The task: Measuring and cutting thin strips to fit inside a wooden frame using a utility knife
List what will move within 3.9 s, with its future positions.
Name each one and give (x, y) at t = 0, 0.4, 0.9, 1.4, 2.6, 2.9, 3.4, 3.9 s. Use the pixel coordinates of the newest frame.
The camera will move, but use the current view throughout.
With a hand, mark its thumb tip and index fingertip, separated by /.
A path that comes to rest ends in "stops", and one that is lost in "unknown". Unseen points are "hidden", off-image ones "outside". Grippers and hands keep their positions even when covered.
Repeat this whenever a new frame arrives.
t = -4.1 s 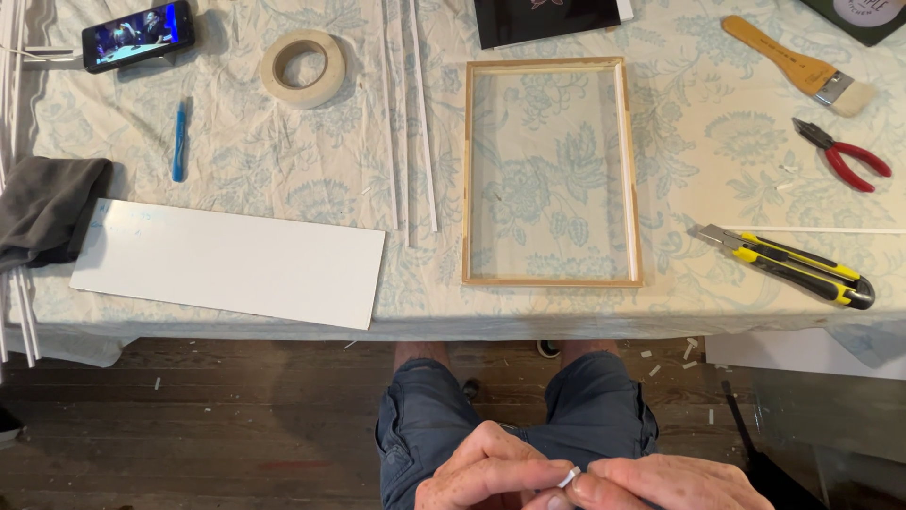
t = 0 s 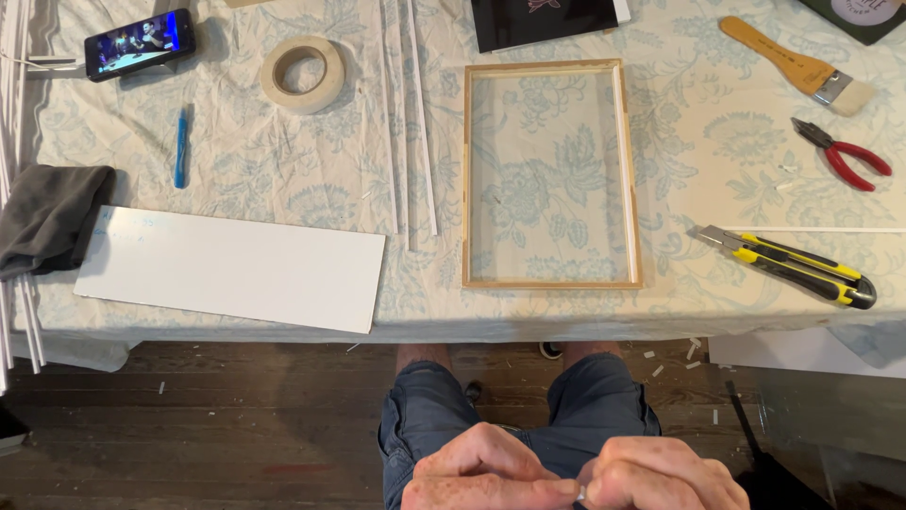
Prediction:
short thin white strip: (580, 494) (576, 489) (573, 485) (577, 492) (574, 479) (568, 467) (574, 483) (583, 495)
left hand: (568, 489)/(577, 484) (562, 489)/(577, 485) (563, 494)/(570, 471) (570, 502)/(575, 484) (571, 489)/(575, 471) (563, 481)/(567, 458) (571, 491)/(573, 472) (572, 502)/(580, 488)
right hand: (608, 468)/outside (587, 465)/(592, 489) (576, 485)/(596, 477) outside/(591, 489) (604, 462)/(594, 483) (572, 480)/(590, 461) outside/(587, 473) outside/(593, 489)

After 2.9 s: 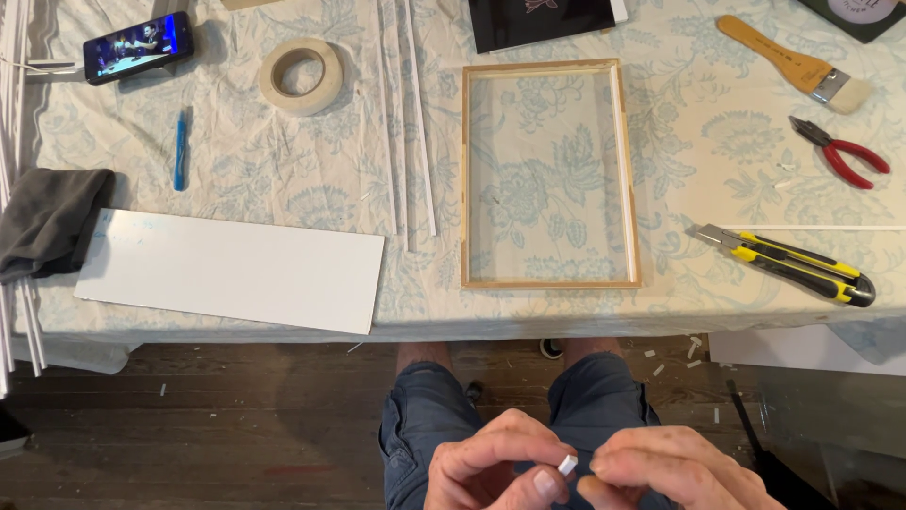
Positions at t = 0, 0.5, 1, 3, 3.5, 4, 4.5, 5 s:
short thin white strip: (568, 466) (574, 482) (583, 494) (584, 503) (559, 478) (582, 506) (576, 488) (546, 476)
left hand: (563, 480)/(567, 457) (570, 490)/(573, 472) (572, 501)/(580, 487) outside/(587, 493) outside/(581, 494) outside/(573, 492) (569, 497)/(569, 480) (536, 463)/(546, 448)
right hand: (572, 479)/(590, 460) outside/(587, 472) (592, 509)/(593, 488) outside/(587, 486) (597, 499)/(582, 497) (598, 497)/(585, 506) (589, 476)/(582, 482) (580, 474)/(610, 479)

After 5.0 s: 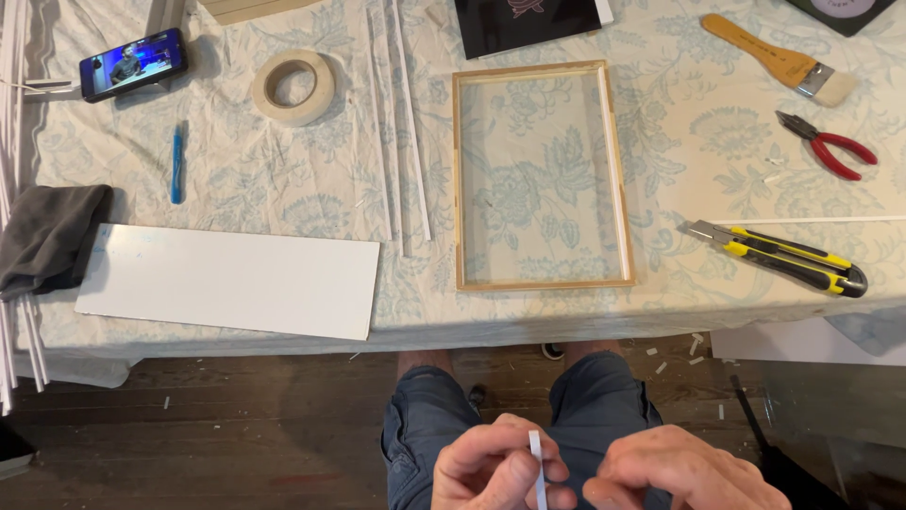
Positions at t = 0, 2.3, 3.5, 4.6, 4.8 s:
short thin white strip: (539, 470) hidden (649, 394) (649, 416) (653, 416)
left hand: (529, 458)/(538, 443) (431, 365)/(440, 371) (653, 395)/(671, 389) (655, 415)/(687, 398) (664, 420)/(700, 411)
right hand: (569, 466)/(597, 470) outside outside outside outside

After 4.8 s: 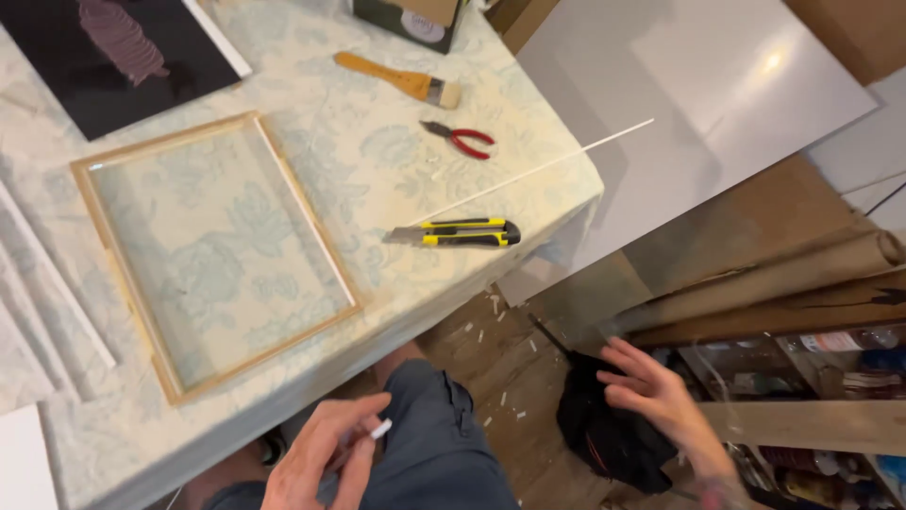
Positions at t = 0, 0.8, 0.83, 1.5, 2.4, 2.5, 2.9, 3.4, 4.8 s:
short thin white strip: (361, 441) (271, 483) (266, 485) (261, 370) (226, 324) (235, 322) (252, 322) (243, 303) (318, 308)
yellow and black utility knife: (457, 232) (457, 232) (457, 232) (457, 232) (457, 232) (457, 232) (457, 232) (457, 232) (478, 344)
left hand: (372, 436)/(397, 409) (355, 445)/(346, 394) (350, 446)/(342, 395) (221, 407)/(199, 384) (167, 364)/(171, 336) (175, 366)/(178, 339) (198, 366)/(197, 347) (192, 334)/(189, 324) (375, 292)/(378, 283)
right hand: (610, 419)/(603, 369) (374, 435)/(362, 407) (367, 435)/(358, 415) (352, 333)/(345, 322) (317, 284)/(303, 280) (331, 283)/(314, 278) (335, 292)/(317, 277) (325, 273)/(316, 265) (458, 343)/(474, 302)

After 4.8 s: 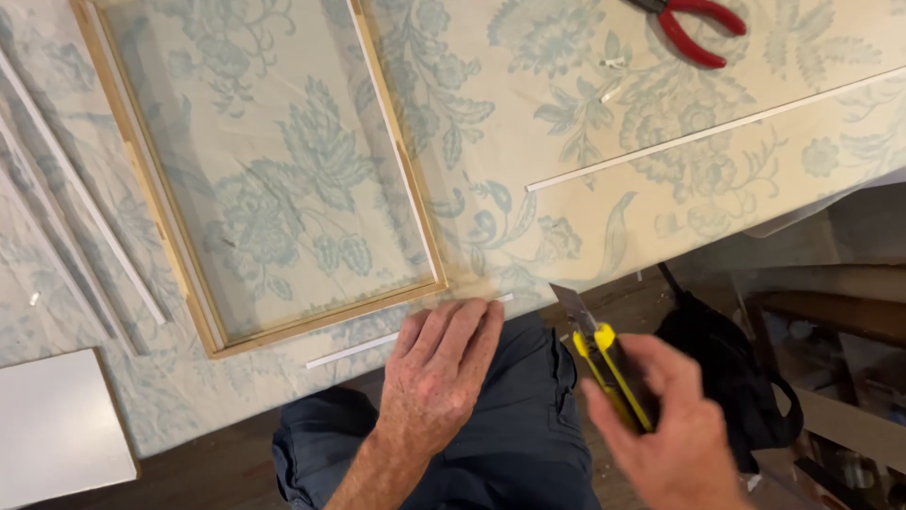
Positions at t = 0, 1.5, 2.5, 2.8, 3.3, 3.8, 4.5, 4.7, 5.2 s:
short thin white strip: (403, 333) (406, 332) (411, 334) (408, 333) (410, 334) (407, 344) (403, 360) (335, 346) (319, 311)
yellow and black utility knife: (609, 368) (534, 377) (540, 362) (538, 361) (536, 363) (539, 365) (576, 242) (586, 248) (586, 248)
left hand: (490, 323)/(496, 307) (497, 318)/(508, 292) (493, 333)/(505, 297) (493, 332)/(505, 298) (494, 330)/(505, 302) (492, 331)/(506, 307) (457, 360)/(463, 348) (396, 355)/(409, 344) (288, 306)/(299, 309)
right hand: (590, 397)/(630, 334) (539, 409)/(538, 346) (540, 400)/(544, 336) (539, 399)/(543, 337) (536, 400)/(541, 336) (536, 395)/(545, 324) (566, 287)/(547, 233) (493, 342)/(478, 310) (387, 281)/(377, 270)

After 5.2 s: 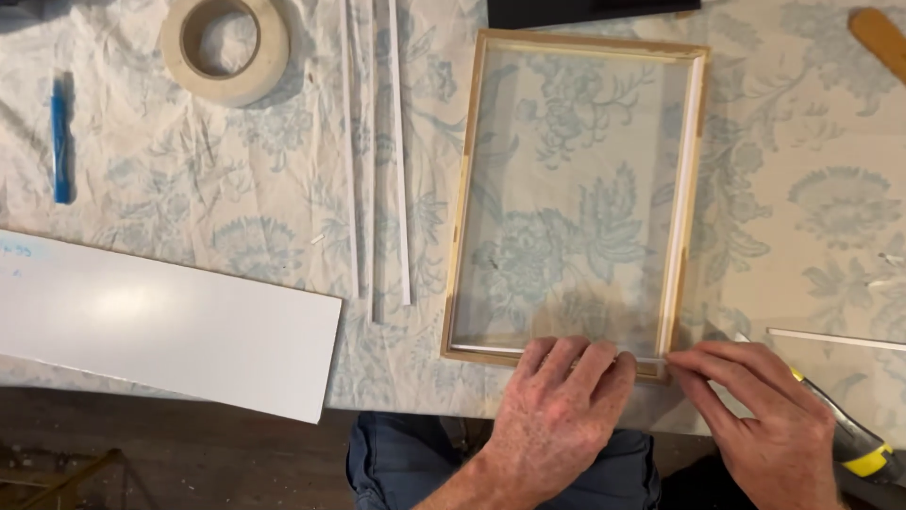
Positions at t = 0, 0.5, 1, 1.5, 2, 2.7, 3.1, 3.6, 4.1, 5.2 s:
short thin white strip: (558, 354) (553, 352) (546, 356) (546, 403) (522, 391) (515, 387) stops
yellow and black utility knife: (810, 404) (810, 404) (810, 404) (810, 404) (810, 404) (481, 457) (358, 435) (343, 412) (338, 410) (333, 412)
left hand: (616, 361)/(619, 367) (613, 361)/(621, 361) (600, 366)/(620, 367) (593, 426)/(613, 420) (572, 416)/(581, 399) (330, 477)/(321, 477) (268, 429)/(239, 427) (246, 440)/(247, 432) (247, 434)/(253, 428) (242, 433)/(247, 428)
right hand: (677, 369)/(673, 357) (677, 375)/(666, 349) (675, 384)/(669, 353) (667, 445)/(654, 425) (682, 428)/(679, 409) (464, 476)/(436, 428) (362, 441)/(302, 425) (351, 421)/(289, 416) (346, 417)/(284, 416) (340, 418)/(279, 415)

